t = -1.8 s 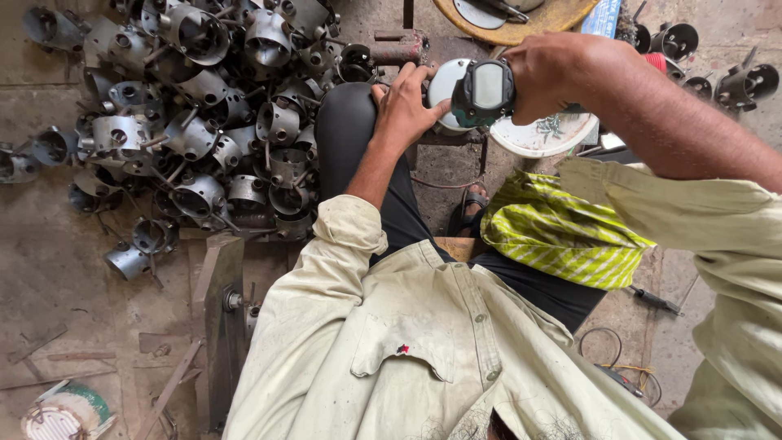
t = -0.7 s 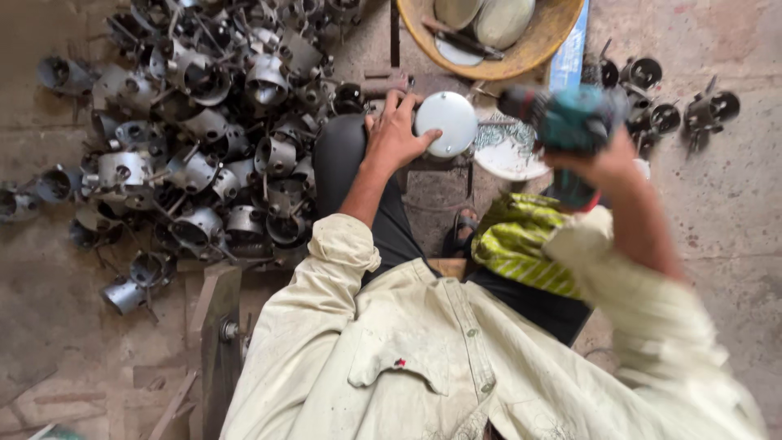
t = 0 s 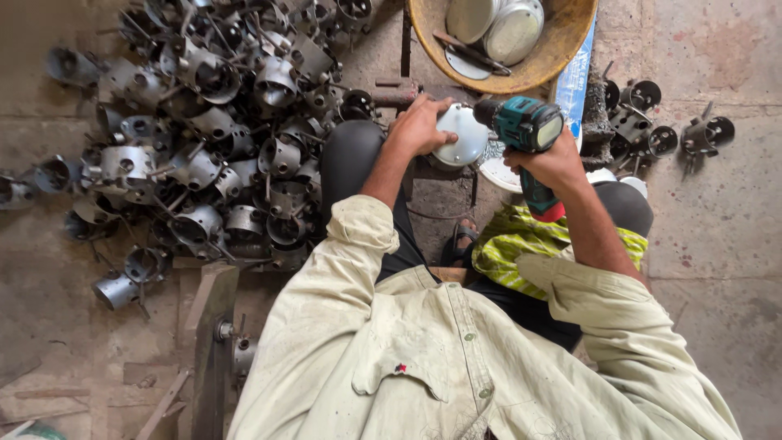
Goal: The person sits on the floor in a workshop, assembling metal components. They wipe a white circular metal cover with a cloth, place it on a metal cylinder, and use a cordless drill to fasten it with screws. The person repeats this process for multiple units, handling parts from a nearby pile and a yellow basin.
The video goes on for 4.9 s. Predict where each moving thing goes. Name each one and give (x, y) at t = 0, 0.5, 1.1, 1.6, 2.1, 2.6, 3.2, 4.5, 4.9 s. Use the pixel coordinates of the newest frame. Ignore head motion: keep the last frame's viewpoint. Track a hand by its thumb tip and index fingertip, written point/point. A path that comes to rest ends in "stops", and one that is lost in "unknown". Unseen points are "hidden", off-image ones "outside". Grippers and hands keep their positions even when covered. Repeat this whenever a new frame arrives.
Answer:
teal cordless drill: (528, 132) (521, 106) (492, 66) (488, 66) (483, 66) (527, 60) (535, 320) (519, 311) (519, 311)
metal cylinder with white cover: (458, 134) (460, 132) (460, 132) (459, 136) (458, 135) (455, 133) (430, 128) (510, 222) (672, 201)
left hand: (456, 141)/(450, 96) (453, 139)/(452, 96) (454, 140)/(452, 99) (453, 141)/(450, 103) (453, 140)/(449, 104) (452, 138)/(448, 97) (458, 163)/(443, 81) (584, 254)/(640, 157) (680, 225)/outside
right hand: (506, 161)/(512, 135) (511, 143)/(510, 96) (520, 103)/(512, 77) (520, 101)/(515, 73) (521, 100)/(511, 64) (534, 93)/(526, 44) (569, 335)/(551, 275) (627, 254)/(641, 192) (745, 231)/(745, 217)

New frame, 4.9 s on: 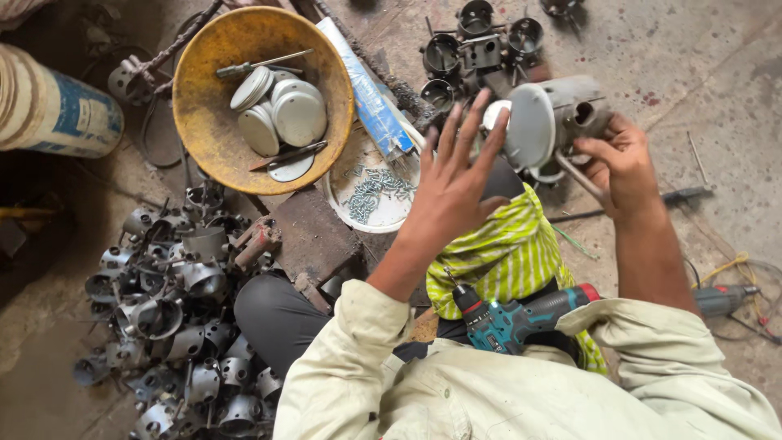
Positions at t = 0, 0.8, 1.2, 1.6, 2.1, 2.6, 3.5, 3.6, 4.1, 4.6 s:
metal cylinder with white cover: (552, 120) hidden hidden hidden (332, 8) stops
open metal cylinder with rods: hidden hidden hidden (284, 409) (183, 408) (241, 275) (285, 248) (287, 250) (284, 258) (301, 243)
green striped cloth: (501, 257) (501, 257) (501, 257) (501, 257) (501, 257) (501, 257) (484, 248) (487, 248) (481, 253) (469, 259)
left hand: (503, 208)/(502, 114) (266, 409)/(244, 421) (276, 388)/(272, 395) (266, 389)/(278, 387) (206, 415)/(210, 415) (258, 332)/(246, 325) (293, 300)/(293, 287) (295, 299)/(298, 285) (290, 292)/(286, 292) (277, 256)/(274, 243)

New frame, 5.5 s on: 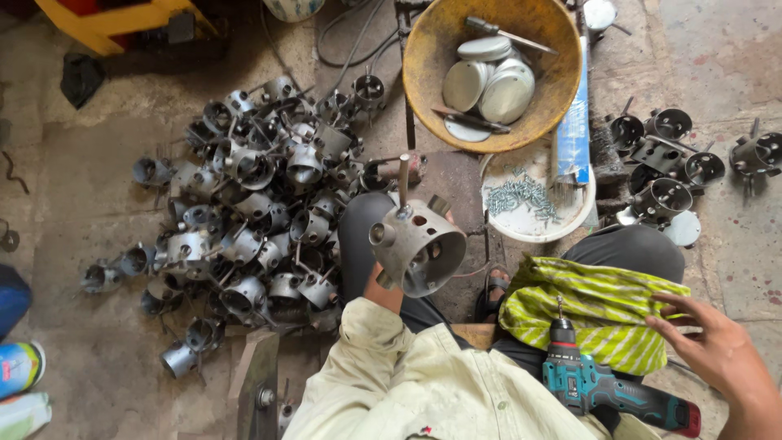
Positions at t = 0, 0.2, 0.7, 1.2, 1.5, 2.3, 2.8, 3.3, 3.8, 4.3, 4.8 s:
open metal cylinder with rods: (418, 247) (423, 234) (457, 200) (459, 213) (460, 205) (500, 211) (487, 236) (491, 293) (460, 255) (491, 227) (469, 210)
green striped cloth: (589, 312) (595, 298) (591, 315) (586, 314) (552, 295) (577, 306) (580, 298) (588, 312) (564, 270) (591, 311) (593, 306)
left hand: (420, 231)/(426, 213) (421, 215)/(424, 193) (435, 217)/(423, 198) (435, 217)/(428, 199) (438, 211)/(451, 212) (476, 225)/(501, 226) (456, 238)/(470, 248) (468, 288)/(491, 224) (427, 256)/(420, 199) (494, 229)/(456, 194) (477, 214)/(440, 176)
right hand: (655, 320)/(662, 297) (651, 324)/(661, 298) (668, 300)/(683, 269) (533, 285)/(532, 266) (582, 254)/(574, 243) (508, 265)/(509, 241) (545, 238)/(527, 217) (527, 297)/(509, 251) (565, 233)/(567, 213) (500, 270)/(495, 242) (517, 259)/(507, 232)

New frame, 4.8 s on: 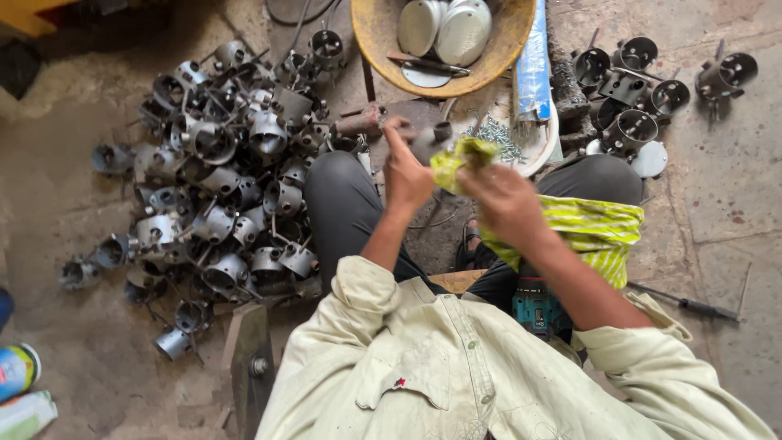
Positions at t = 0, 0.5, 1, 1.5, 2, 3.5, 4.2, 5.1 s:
open metal cylinder with rods: (433, 144) (467, 155) (461, 166) (407, 127) (424, 151) (435, 125) stops
green striped cloth: (562, 230) (580, 237) (570, 221) (570, 230) (592, 214) (627, 139) (636, 201) (609, 172)
white round metal cover: hidden hidden hidden hidden hidden (516, 106) (536, 138) (510, 142)
left hand: (445, 155)/(404, 119) (461, 176)/(430, 135) (456, 181)/(435, 134) (388, 139)/(353, 112) (418, 129)/(427, 118) (489, 104)/(516, 87) (521, 136)/(524, 118) (494, 131)/(511, 123)
right hand: (488, 196)/(475, 169) (485, 200)/(478, 188) (504, 188)/(493, 154) (461, 231)/(451, 227) (615, 162)/(629, 142) (589, 137)/(613, 98) (535, 168)/(538, 131) (510, 170)/(504, 158)

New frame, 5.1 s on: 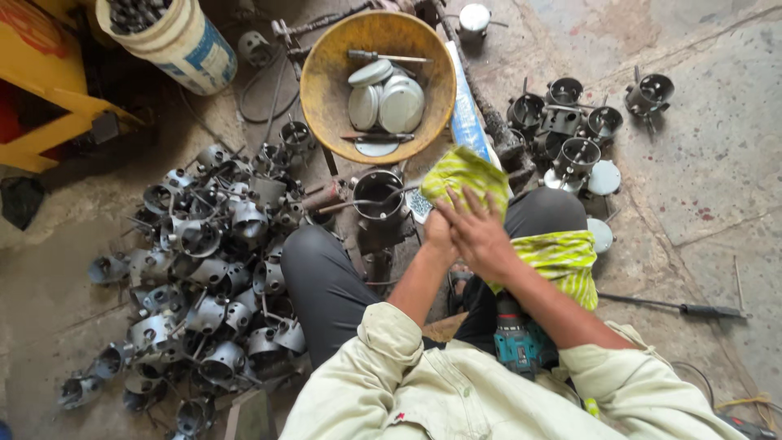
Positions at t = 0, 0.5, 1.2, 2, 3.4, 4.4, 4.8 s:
teal cordless drill: (518, 345) (518, 345) (518, 345) (518, 345) (532, 336) (541, 347) (530, 337)
green striped cloth: (513, 226) (532, 259) (549, 237) stops
white round metal cover: (458, 202) (475, 222) (388, 200) (379, 203) stops
left hand: (444, 193)/(458, 184) (446, 215)/(464, 215) (402, 193)/(383, 172) (392, 235)/(377, 168) (540, 323)/(513, 283) (547, 350)/(522, 288) (539, 331)/(508, 277)
right hand: (456, 228)/(449, 219) (510, 188)/(505, 180) (567, 187)/(577, 166) (492, 293)/(475, 268) (549, 216)/(549, 204) (539, 287)/(528, 278) (534, 279)/(520, 248)

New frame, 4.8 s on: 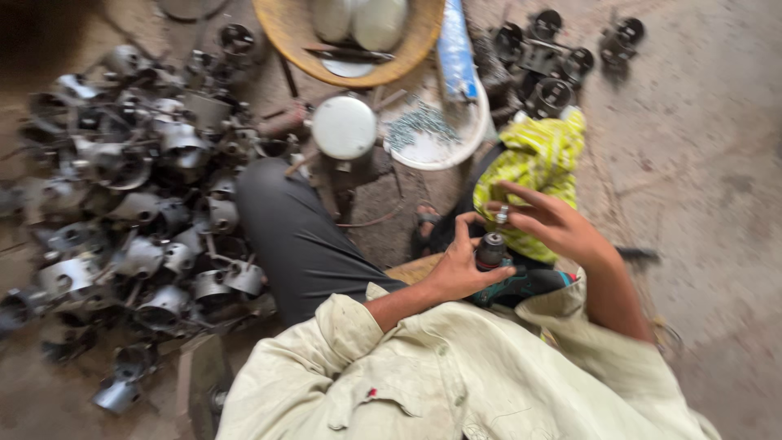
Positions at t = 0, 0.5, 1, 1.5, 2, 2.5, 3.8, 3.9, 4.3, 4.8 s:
teal cordless drill: (507, 279) (463, 237) (466, 274) (518, 215) (485, 213) (419, 176) (398, 128) (398, 125) (357, 75) (327, 57)
white round metal cover: (343, 127) (343, 127) (343, 127) (352, 124) (363, 127) (368, 135) (359, 137) (358, 139) (355, 128) (353, 126)
left hand: (512, 271)/(482, 216) (466, 220)/(433, 164) (420, 160)/(438, 148) (374, 156)/(324, 94) (375, 168)/(343, 99) (380, 174)/(348, 106) (380, 173)/(343, 106) (381, 174)/(342, 106) (377, 163)/(338, 101) (375, 159)/(334, 99)
right hand: (515, 220)/(500, 186) (473, 255)/(477, 217) (451, 263)/(441, 237) (480, 226)/(480, 203) (463, 230)/(469, 203) (406, 202)/(418, 167) (427, 158)/(419, 102) (424, 154)/(414, 108) (391, 99)/(386, 83) (380, 80)/(380, 75)

